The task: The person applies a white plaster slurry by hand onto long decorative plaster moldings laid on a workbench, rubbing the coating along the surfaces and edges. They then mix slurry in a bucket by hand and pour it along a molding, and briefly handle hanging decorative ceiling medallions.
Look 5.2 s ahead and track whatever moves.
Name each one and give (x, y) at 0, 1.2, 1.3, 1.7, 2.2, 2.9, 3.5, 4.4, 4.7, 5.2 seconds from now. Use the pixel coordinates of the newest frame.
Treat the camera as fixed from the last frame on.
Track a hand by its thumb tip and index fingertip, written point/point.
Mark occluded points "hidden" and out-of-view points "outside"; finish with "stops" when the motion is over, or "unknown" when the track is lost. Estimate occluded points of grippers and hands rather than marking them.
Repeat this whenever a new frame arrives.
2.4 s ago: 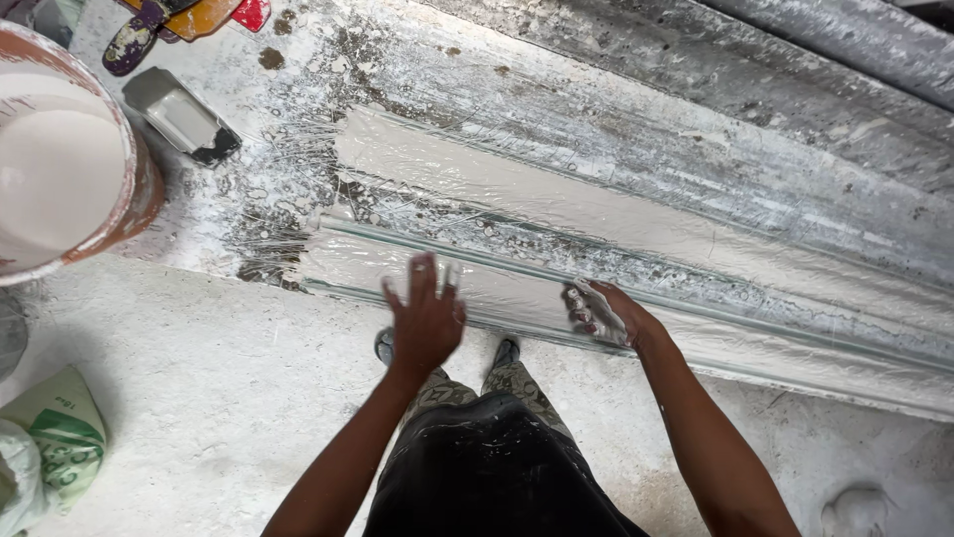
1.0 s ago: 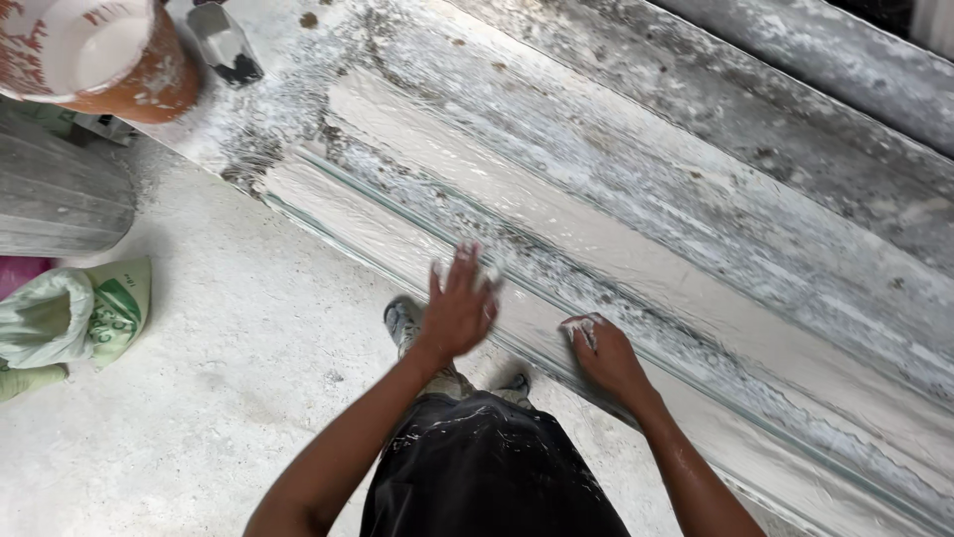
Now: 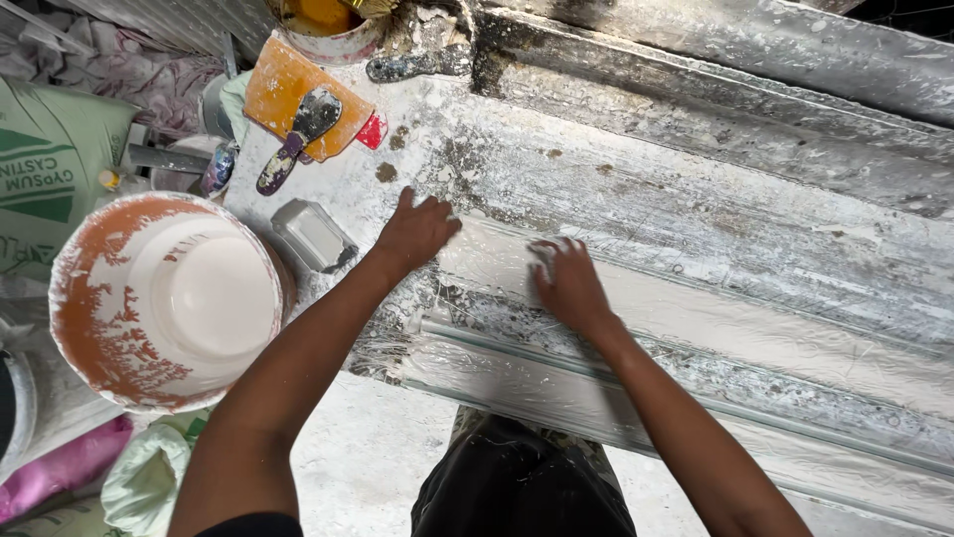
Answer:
left hand: (442, 235)/(448, 231) (578, 273)/(605, 266) (612, 279)/(649, 271) (690, 298)/(737, 301) (877, 353)/(912, 341) outside outside outside outside outside
right hand: (537, 264)/(535, 245) (639, 320)/(674, 291) (652, 326)/(688, 301) (723, 359)/(761, 340) (875, 403)/(921, 386) outside outside outside outside outside

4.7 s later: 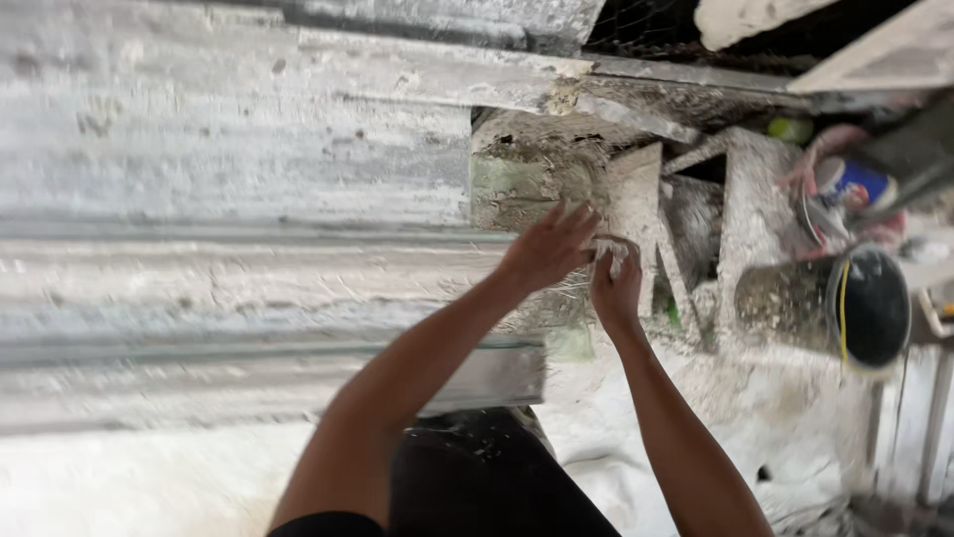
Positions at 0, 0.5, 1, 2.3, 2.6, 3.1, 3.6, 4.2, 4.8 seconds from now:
left hand: (589, 260)/(584, 243) (532, 315)/(539, 273) (560, 262)/(557, 252) (515, 286)/(495, 266) (537, 331)/(525, 314) (516, 319)/(484, 310) (503, 306)/(469, 293) (466, 295)/(423, 289) (398, 300)/(361, 289)
right hand: (608, 250)/(610, 239) (541, 226)/(531, 217) (589, 256)/(577, 254) (527, 255)/(539, 234) (531, 295)/(517, 242) (474, 279)/(443, 238) (454, 253)/(432, 195) (491, 285)/(471, 234) (374, 280)/(334, 245)

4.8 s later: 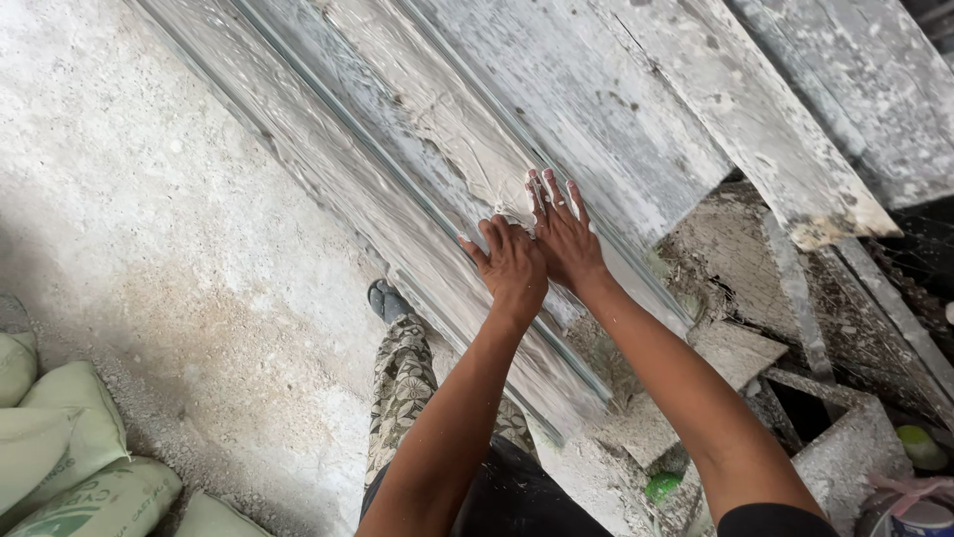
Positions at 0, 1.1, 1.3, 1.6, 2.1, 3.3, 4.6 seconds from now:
left hand: (528, 263)/(510, 228) (375, 55)/(370, 58) outside/(349, 5) (404, 125)/(410, 125) (340, 56)/(333, 42) outside outside
right hand: (529, 231)/(534, 178) (405, 96)/(405, 37) (404, 79)/(407, 19) (460, 153)/(465, 93) (349, 32)/outside outside outside

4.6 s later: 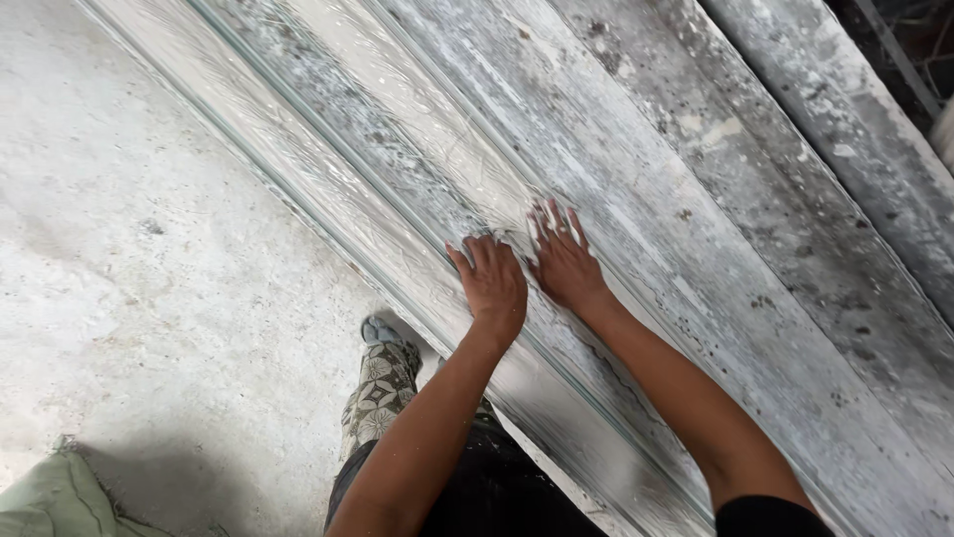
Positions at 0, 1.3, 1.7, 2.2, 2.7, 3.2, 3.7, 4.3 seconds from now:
left hand: (508, 274)/(493, 253) (379, 130)/(368, 106) (293, 51)/(279, 11) outside outside outside outside (222, 191)/(186, 153)
right hand: (527, 261)/(534, 213) (427, 147)/(428, 96) (301, 20)/outside outside outside outside outside (453, 147)/(485, 119)

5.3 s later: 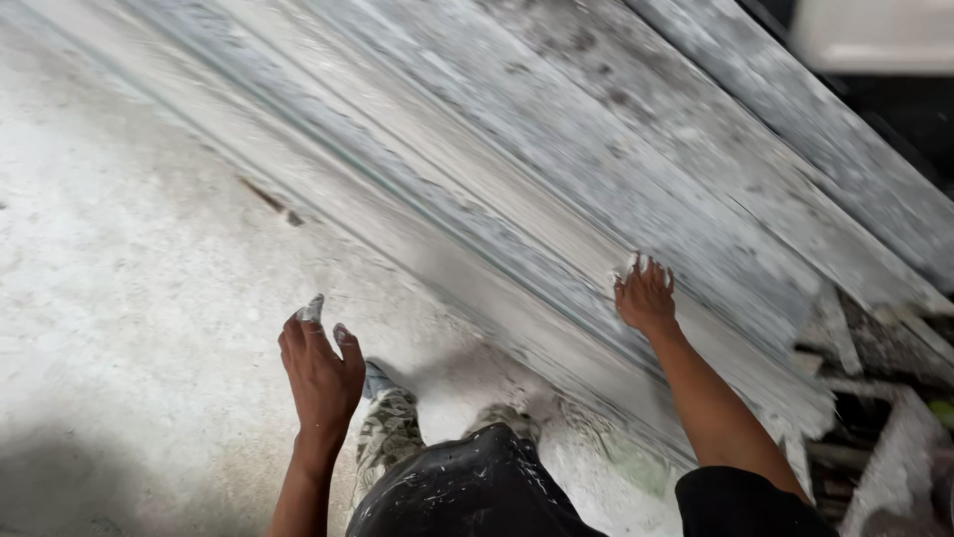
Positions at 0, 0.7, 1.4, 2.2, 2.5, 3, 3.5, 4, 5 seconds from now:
left hand: (341, 331)/(317, 302) (604, 428)/(602, 399) (621, 436)/(615, 410) (312, 333)/(275, 305) (141, 250)/(90, 223) outside outside outside outside
right hand: (616, 278)/(638, 251) (774, 413)/(784, 399) (742, 395)/(743, 360) (477, 194)/(470, 150) (335, 91)/(325, 43) outside outside outside outside

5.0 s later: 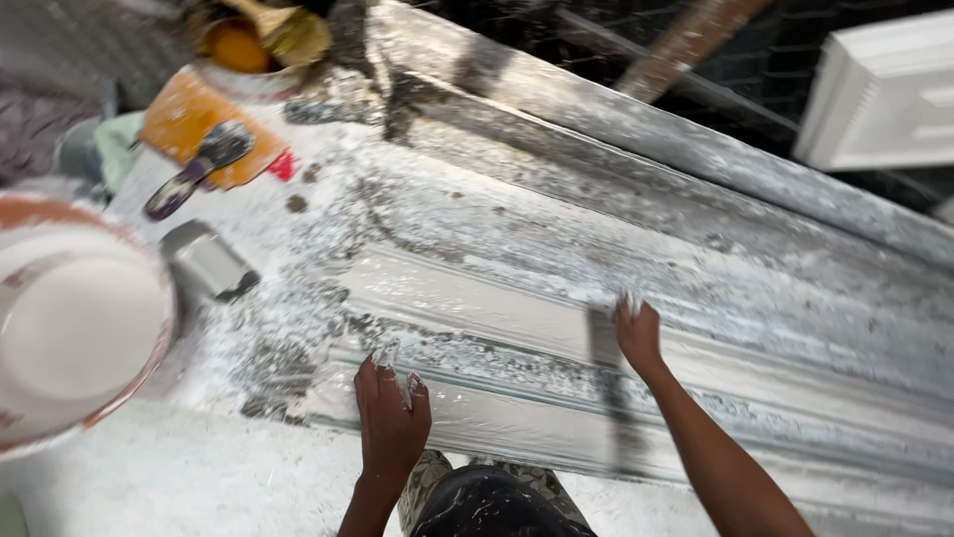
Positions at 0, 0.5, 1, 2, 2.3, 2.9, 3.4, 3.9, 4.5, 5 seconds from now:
small bunch of grey wire loops: hidden hidden hidden outside outside outside outside outside outside (663, 379)
left hand: (416, 380)/(391, 365) (510, 358)/(489, 332) (659, 349)/(647, 323) (772, 360)/(769, 325) (778, 363)/(775, 328) (785, 366)/(780, 331) (779, 373)/(772, 339) (795, 381)/(786, 348) (794, 387)/(789, 351) (677, 403)/(653, 384)
right hand: (618, 291)/(615, 299) (641, 284)/(630, 309) (737, 340)/(735, 332) outside outside outside outside outside outside (674, 372)/(658, 363)

